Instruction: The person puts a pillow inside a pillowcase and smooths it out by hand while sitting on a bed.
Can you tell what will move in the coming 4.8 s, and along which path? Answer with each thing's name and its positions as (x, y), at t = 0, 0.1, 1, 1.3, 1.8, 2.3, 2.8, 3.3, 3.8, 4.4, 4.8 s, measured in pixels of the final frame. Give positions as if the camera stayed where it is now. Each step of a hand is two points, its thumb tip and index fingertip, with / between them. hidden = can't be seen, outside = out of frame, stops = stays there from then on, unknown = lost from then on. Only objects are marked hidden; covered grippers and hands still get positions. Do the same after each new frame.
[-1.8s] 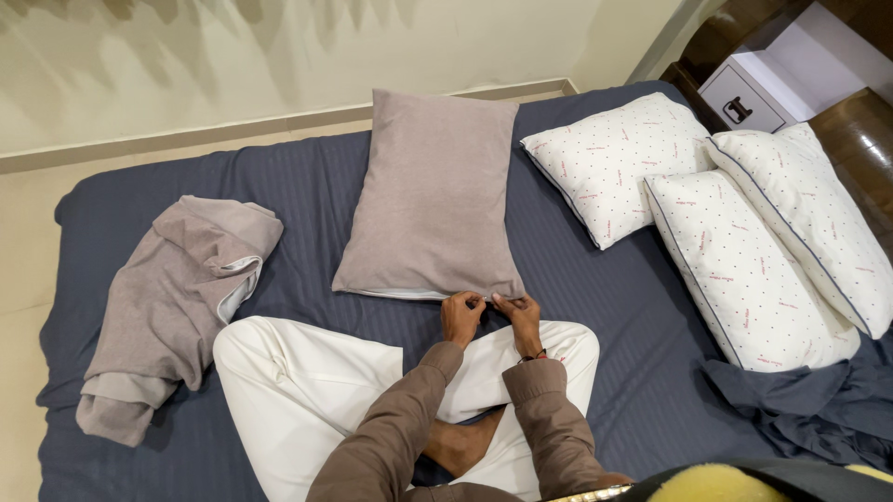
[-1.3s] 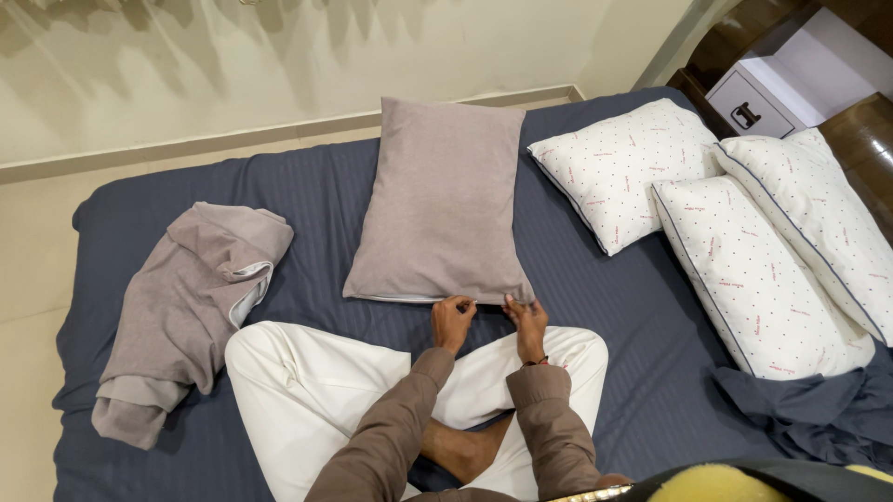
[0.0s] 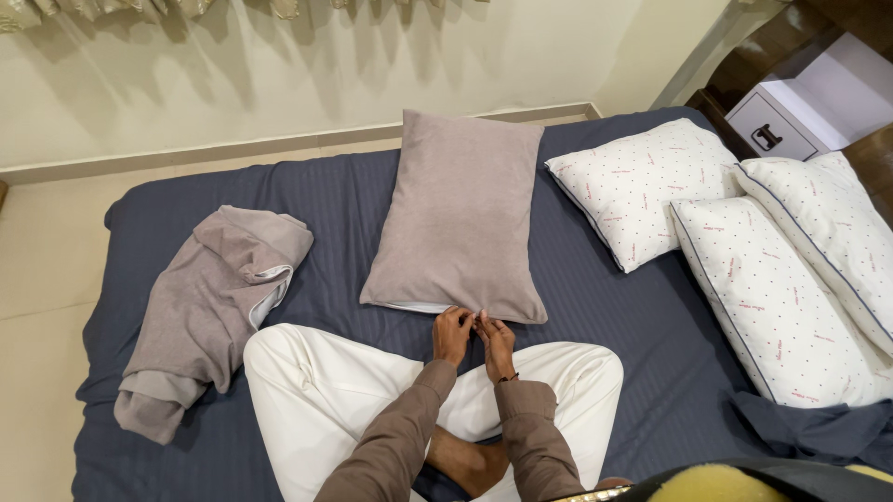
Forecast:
left hand: (473, 314)/(470, 316) (467, 312)/(464, 313) (444, 310)/(441, 309) (443, 307)/(441, 307) (434, 308)/(431, 307) (421, 306)/(417, 305) (421, 306)/(418, 304) (401, 301)/(399, 299) (372, 295)/(368, 292) (378, 302)/(376, 302) (369, 295)/(365, 292)
right hand: (483, 313)/(477, 315) (483, 313)/(478, 314) (466, 308)/(461, 311) (450, 308)/(443, 311) (448, 309)/(444, 312) (449, 309)/(446, 312) (434, 303)/(429, 308) (419, 301)/(413, 303) (417, 298)/(416, 299) (395, 296)/(395, 296) (417, 303)/(410, 300)

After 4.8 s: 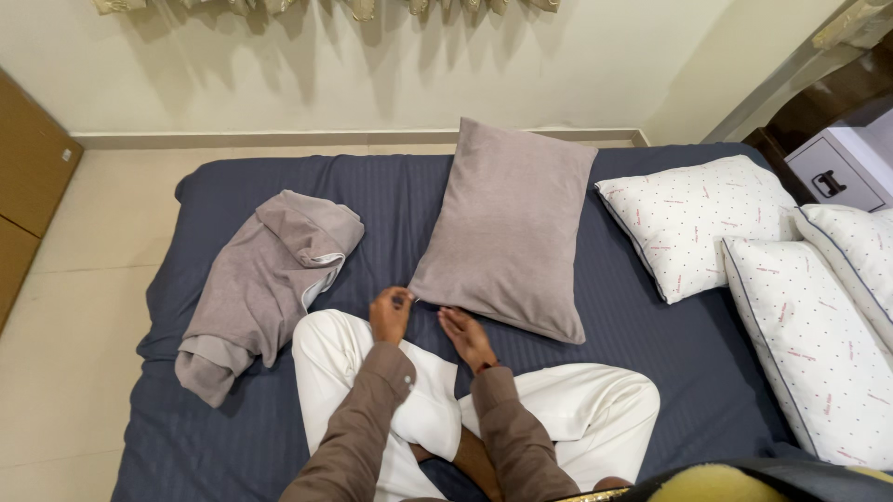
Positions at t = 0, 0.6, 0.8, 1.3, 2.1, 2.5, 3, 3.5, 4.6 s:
pillow in a taupe pillowcase: (509, 229) (525, 207) (513, 242) (518, 237) (513, 270) (508, 271) (510, 273) (499, 266) (493, 262)
left hand: (411, 295)/(407, 292) (476, 249)/(461, 254) (498, 340)/(489, 326) (450, 266)/(450, 275) (438, 323)/(428, 320) (507, 235)/(502, 200) (436, 230)/(400, 225) (410, 228)/(380, 232) (475, 229)/(454, 194)
right hand: (456, 308)/(448, 305) (575, 277)/(570, 275) (602, 298)/(588, 300) (537, 304)/(557, 294) (627, 313)/(649, 288) (574, 245)/(596, 224) (590, 273)/(630, 276) (602, 260)/(622, 257) (529, 242)/(552, 218)

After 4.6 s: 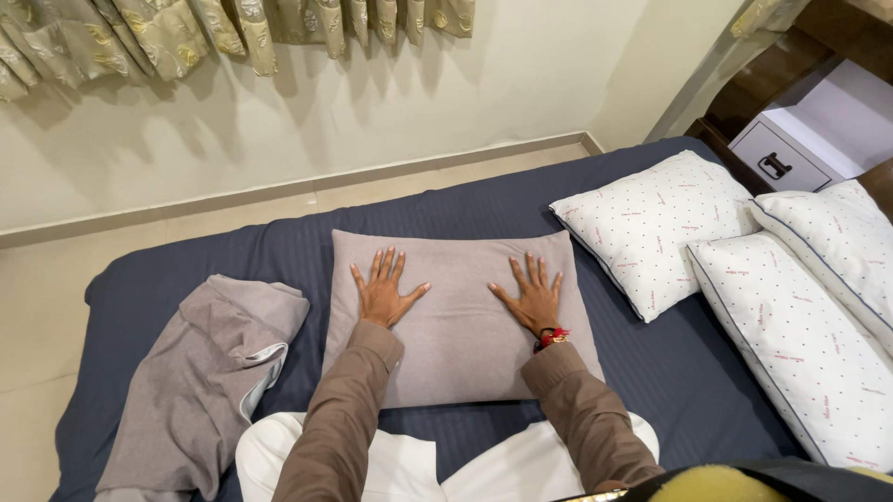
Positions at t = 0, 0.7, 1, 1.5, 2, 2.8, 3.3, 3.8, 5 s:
left hand: (431, 287)/(403, 252) (419, 286)/(385, 249) (390, 296)/(363, 265) (390, 298)/(359, 271) (402, 324)/(362, 287) (446, 280)/(424, 247) (440, 279)/(418, 243) (413, 272)/(377, 243) (351, 323)/(331, 334)
right hand: (491, 290)/(512, 258) (501, 284)/(525, 254) (509, 293)/(535, 263) (509, 296)/(535, 266) (514, 310)/(538, 279) (472, 282)/(495, 252) (480, 279)/(505, 249) (502, 276)/(532, 248) (577, 322)/(594, 325)

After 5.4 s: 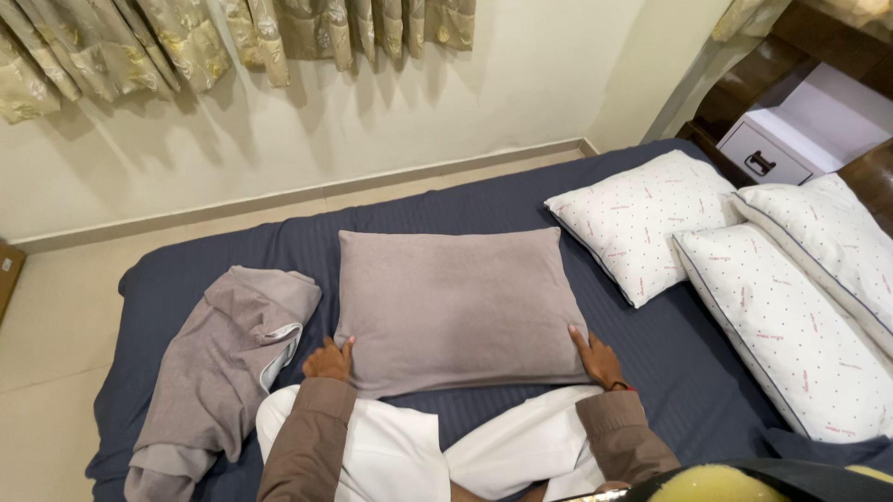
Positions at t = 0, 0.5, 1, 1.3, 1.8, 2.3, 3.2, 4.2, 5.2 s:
pillow in a taupe pillowcase: (458, 308) (444, 301) (449, 302) (458, 272) (459, 276) (457, 289) stops
left hand: (354, 337)/(329, 345) (343, 231)/(324, 249) (331, 220)/(330, 238) (330, 185)/(335, 185) (354, 310)/(344, 325) (339, 341)/(325, 330) (426, 267)/(402, 232) (428, 268)/(402, 234) (457, 258)/(434, 231)
right hand: (569, 325)/(582, 334) (543, 233)/(557, 248) (568, 228)/(574, 232) (589, 208)/(595, 213) (566, 307)/(581, 319) (578, 327)/(589, 334) (484, 267)/(501, 240) stops

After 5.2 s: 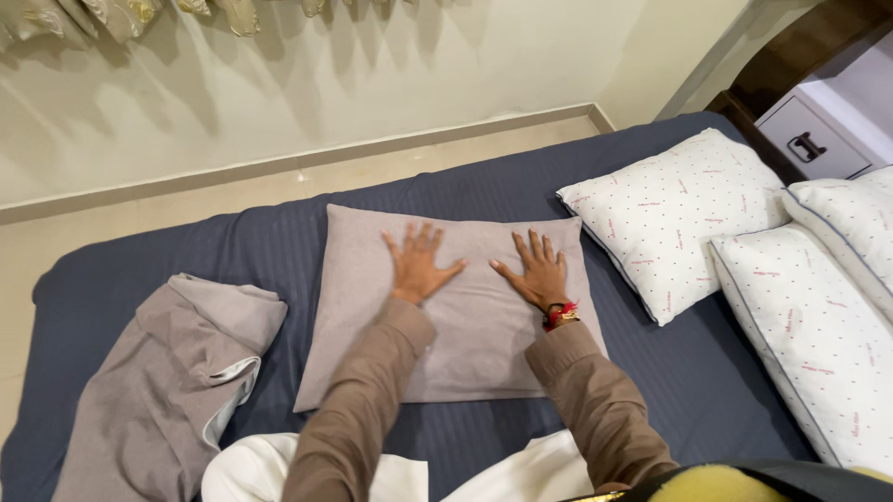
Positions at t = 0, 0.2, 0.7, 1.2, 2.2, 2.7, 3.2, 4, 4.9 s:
pillow in a taupe pillowcase: (455, 305) (455, 305) (455, 305) (455, 305) (455, 305) (455, 305) (466, 299) (468, 294) (478, 272)
left hand: (462, 264)/(434, 228) (411, 255)/(378, 221) (413, 253)/(377, 218) (404, 264)/(368, 228) (474, 297)/(457, 251) (419, 298)/(386, 249) (360, 320)/(329, 309) (357, 303)/(335, 295) (407, 356)/(398, 364)
right hand: (494, 267)/(516, 233) (510, 269)/(534, 233) (518, 265)/(541, 233) (526, 275)/(551, 243) (492, 295)/(512, 256) (530, 309)/(560, 271) (568, 312)/(595, 295) (583, 316)/(593, 310) (558, 343)/(576, 332)

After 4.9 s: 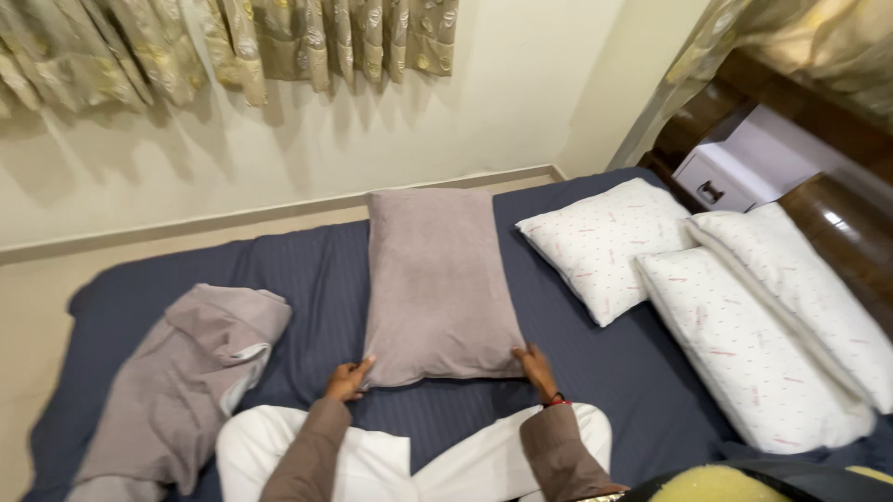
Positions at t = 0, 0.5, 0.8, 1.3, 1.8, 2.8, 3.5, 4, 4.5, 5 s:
pillow in a taupe pillowcase: (438, 283) (424, 277) (425, 280) (424, 282) (420, 275) stops
left hand: (377, 355)/(369, 366) (335, 351)/(335, 350) (334, 366)/(331, 365) (328, 376)/(325, 376) (356, 325)/(339, 299) (444, 283)/(423, 245) (435, 244)/(426, 217) (435, 241)/(424, 223) (433, 217)/(422, 192) (432, 215)/(410, 187)
right hand: (504, 339)/(521, 333) (491, 356)/(489, 347) (504, 359)/(508, 351) (505, 365)/(509, 358) (505, 346)/(505, 323) (438, 293)/(454, 263) (433, 247)/(444, 223) (437, 237)/(445, 227) (432, 221)/(435, 197) (431, 217)/(445, 193)

